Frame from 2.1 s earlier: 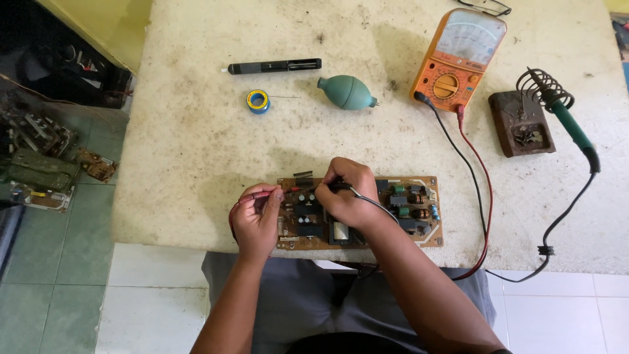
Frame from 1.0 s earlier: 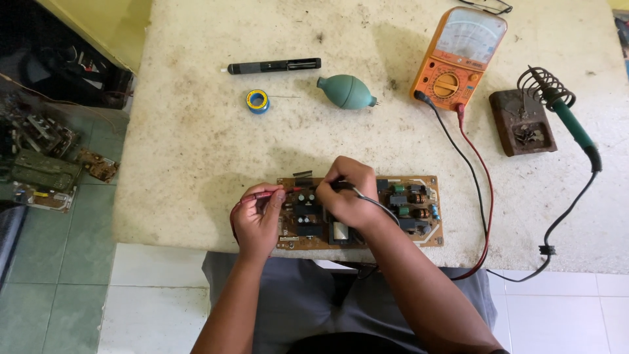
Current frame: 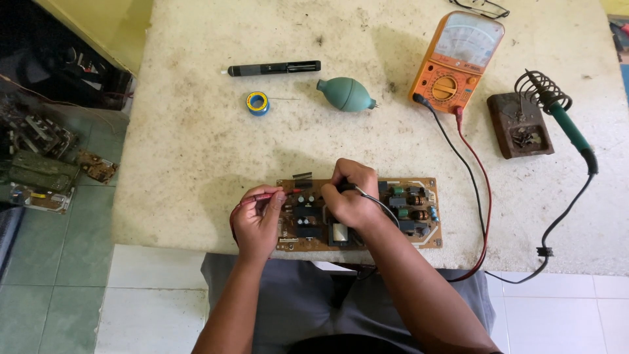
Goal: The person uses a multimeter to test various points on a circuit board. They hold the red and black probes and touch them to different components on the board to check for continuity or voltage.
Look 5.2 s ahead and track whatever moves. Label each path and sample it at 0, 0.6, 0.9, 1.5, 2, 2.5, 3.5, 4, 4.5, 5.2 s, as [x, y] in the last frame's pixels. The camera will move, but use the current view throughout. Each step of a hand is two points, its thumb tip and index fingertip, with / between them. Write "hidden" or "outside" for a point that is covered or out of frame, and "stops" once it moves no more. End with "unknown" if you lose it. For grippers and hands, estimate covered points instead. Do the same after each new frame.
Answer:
right hand: [333, 187]/[334, 191] [333, 189]/[335, 194] [332, 190]/[336, 194] [332, 189]/[335, 194] [332, 190]/[336, 194] [332, 189]/[335, 193] [333, 186]/[333, 189] [333, 186]/[334, 188] [331, 185]/[333, 189] [339, 179]/[339, 180]

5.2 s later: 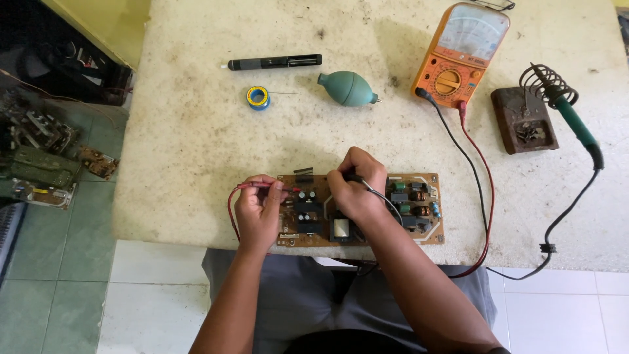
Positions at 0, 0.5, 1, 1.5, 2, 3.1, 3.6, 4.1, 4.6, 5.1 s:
black multimeter probe: [349, 176] [345, 178] [345, 178] [345, 178] [402, 172] [492, 182] [493, 185] [493, 185] [493, 185] [504, 179]
right hand: [341, 174]/[341, 175] [337, 176]/[339, 177] [337, 177]/[339, 177] [336, 177]/[339, 177] [401, 163]/[400, 165] [490, 181]/[489, 202] outside unknown

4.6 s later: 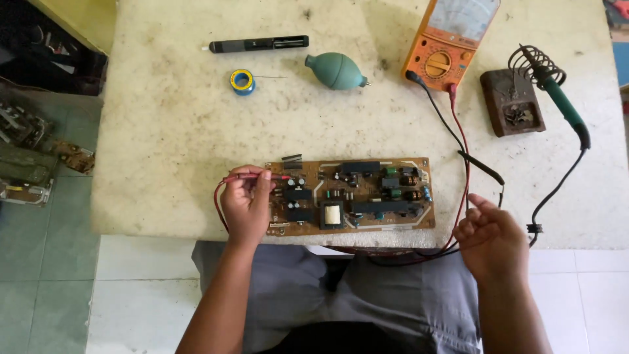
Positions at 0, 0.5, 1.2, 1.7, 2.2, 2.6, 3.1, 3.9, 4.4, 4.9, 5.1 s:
red multimeter probe: [258, 176] [259, 178] [256, 181] [249, 184] stops
black multimeter probe: [482, 166] [494, 162] [453, 196] [347, 188] [342, 188] stops
left hand: [266, 177]/[265, 175] [268, 176]/[266, 175] [263, 176]/[260, 175] [253, 178]/[249, 179] stops
right hand: [486, 210]/[475, 199] [502, 162]/[497, 158] [444, 193]/[455, 195] [335, 187]/[344, 189] [334, 189]/[338, 191] stops

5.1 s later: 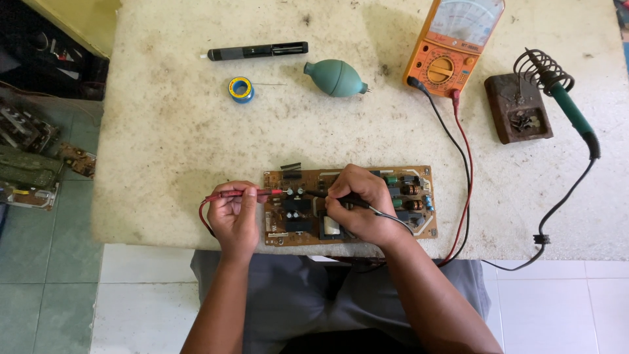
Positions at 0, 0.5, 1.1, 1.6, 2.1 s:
black multimeter probe: [337, 198] [337, 197] [339, 210] [333, 212] [333, 210]
right hand: [328, 197]/[334, 199] [327, 199]/[333, 198] [326, 211]/[331, 211] [322, 212]/[325, 213] [322, 213]/[325, 213]

